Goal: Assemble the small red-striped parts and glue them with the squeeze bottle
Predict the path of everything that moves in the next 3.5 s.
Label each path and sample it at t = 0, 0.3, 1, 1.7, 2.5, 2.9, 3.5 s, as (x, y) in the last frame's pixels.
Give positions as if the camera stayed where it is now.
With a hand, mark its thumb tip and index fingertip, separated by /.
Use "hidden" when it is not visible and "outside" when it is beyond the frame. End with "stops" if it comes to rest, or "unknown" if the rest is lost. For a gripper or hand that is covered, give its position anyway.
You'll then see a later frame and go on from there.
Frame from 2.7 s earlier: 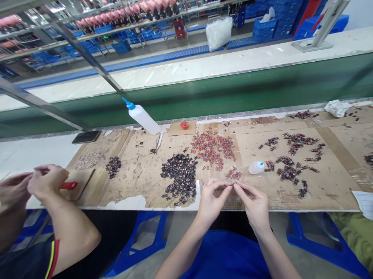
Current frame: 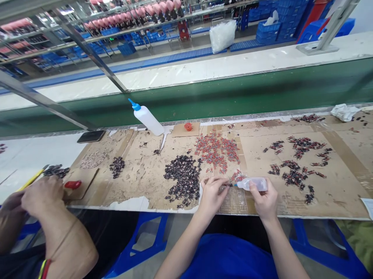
small clear squeeze bottle with blue tip: (253, 184) (252, 183) (264, 181) (265, 173) stops
left hand: (226, 188)/(230, 183) (226, 188)/(230, 184) (225, 186)/(228, 182) (210, 173)/(215, 174) (227, 186)/(231, 186) (230, 187)/(233, 185) (231, 190)/(233, 189)
right hand: (250, 181)/(253, 187) (249, 181)/(253, 187) (262, 178)/(267, 180) (253, 187)/(270, 183) (234, 185)/(233, 186) (235, 187)/(236, 184) (236, 191)/(234, 186)

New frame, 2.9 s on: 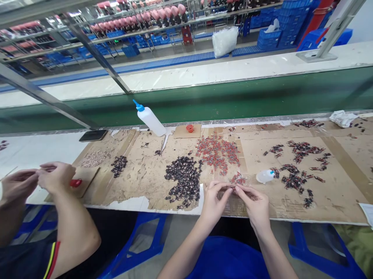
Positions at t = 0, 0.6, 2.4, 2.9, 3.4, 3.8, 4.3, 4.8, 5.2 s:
small clear squeeze bottle with blue tip: (265, 176) (265, 176) (265, 176) (265, 176) (265, 183) (257, 188) (251, 188) (251, 188) (257, 188)
left hand: (230, 189)/(233, 187) (231, 192)/(233, 191) (226, 187)/(228, 184) (221, 182)/(226, 184) (222, 193)/(228, 193) (224, 192)/(227, 187) stops

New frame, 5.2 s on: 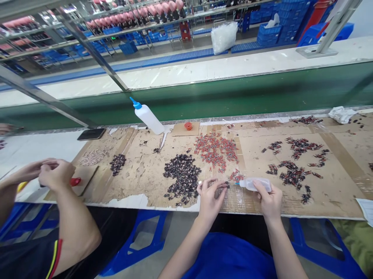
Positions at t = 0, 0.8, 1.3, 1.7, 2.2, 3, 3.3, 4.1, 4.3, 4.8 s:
small clear squeeze bottle with blue tip: (255, 184) (270, 172) (268, 171) (268, 171) (268, 171) (268, 171) (268, 171) (268, 171) (268, 171) (274, 180)
left hand: (223, 189)/(225, 184) (223, 187)/(229, 186) (221, 186)/(225, 189) (220, 185)/(225, 187) (227, 190)/(223, 187) (232, 191)/(231, 189) (229, 192)/(229, 189) (223, 182)/(228, 178) (223, 183)/(227, 181) (229, 188)/(232, 189)
right hand: (254, 181)/(254, 187) (259, 171)/(269, 168) (248, 185)/(245, 184) (236, 178)/(234, 181) (235, 189)/(233, 190) (235, 192)/(233, 189) (235, 194)/(231, 191) (286, 184)/(294, 175) (263, 178)/(275, 168) (267, 185)/(271, 183)

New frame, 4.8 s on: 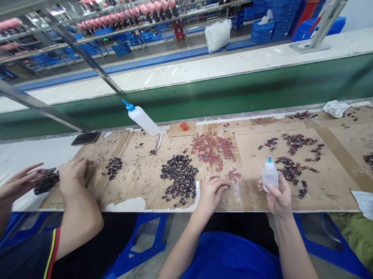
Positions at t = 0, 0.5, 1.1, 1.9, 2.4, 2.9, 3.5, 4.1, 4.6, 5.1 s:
small clear squeeze bottle with blue tip: (270, 176) (254, 184) (250, 182) (252, 182) (258, 171) stops
small black part: hidden (229, 186) (228, 185) (228, 185) hidden hidden (229, 184) (230, 185) (232, 183) (239, 189)
small red-striped part: hidden hidden hidden hidden hidden hidden (236, 182) (233, 183) (234, 183) (241, 188)
left hand: (226, 187)/(230, 187) (224, 187)/(226, 182) (225, 187)/(226, 186) (225, 187)/(227, 186) (226, 177)/(229, 177) (229, 177)/(233, 179) (225, 186)/(229, 185) (226, 186)/(232, 186) (229, 188)/(233, 186) (237, 191)/(240, 189)
right hand: (263, 182)/(268, 180) (251, 181)/(253, 185) (247, 179)/(247, 182) (249, 179)/(250, 183) (250, 173)/(265, 168) (250, 189)/(258, 184) (238, 186)/(234, 182) (232, 187)/(230, 185) (234, 188)/(232, 185) (241, 192)/(239, 184)

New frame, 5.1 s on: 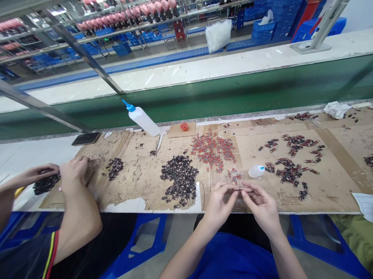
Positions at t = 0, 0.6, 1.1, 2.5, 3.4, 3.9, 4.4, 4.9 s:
small clear squeeze bottle with blue tip: (256, 171) (256, 171) (268, 175) (247, 186) (244, 184) (267, 173) (263, 180) (256, 189)
small black part: hidden hidden hidden (225, 186) (225, 186) (211, 185) (212, 182) (213, 177)
left hand: (237, 192)/(240, 190) (198, 170)/(202, 168) (199, 179)/(197, 166) (220, 188)/(222, 185) (220, 188)/(223, 185) (206, 187)/(209, 188) (207, 181)/(213, 182) (211, 175)/(213, 178)
right hand: (241, 193)/(240, 185) (252, 181)/(260, 166) (258, 179)/(268, 175) (244, 184)/(242, 186) (243, 183)/(242, 186) (261, 178)/(273, 173) unknown

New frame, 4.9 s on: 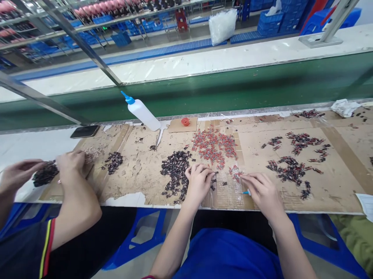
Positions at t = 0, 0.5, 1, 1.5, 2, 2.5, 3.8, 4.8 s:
small clear squeeze bottle with blue tip: (258, 193) (258, 193) (258, 193) (258, 193) (258, 193) (258, 193) (282, 191) (249, 182)
small black part: (214, 174) (225, 183) (235, 168) (236, 165) (236, 164) (232, 163) hidden hidden
small red-striped part: hidden (237, 178) (238, 166) (237, 164) (238, 162) (234, 163) hidden hidden
left hand: (212, 172)/(214, 175) (223, 185)/(225, 182) (231, 171)/(235, 169) (232, 168)/(237, 167) (236, 168)/(236, 164) (230, 166)/(232, 164) (219, 173)/(223, 173) (222, 185)/(225, 182)
right hand: (245, 180)/(239, 179) (238, 177)/(236, 181) (240, 166)/(239, 167) (238, 165)/(237, 168) (239, 165)/(238, 167) (236, 166)/(234, 167) (275, 188)/(272, 183) (245, 181)/(246, 183)

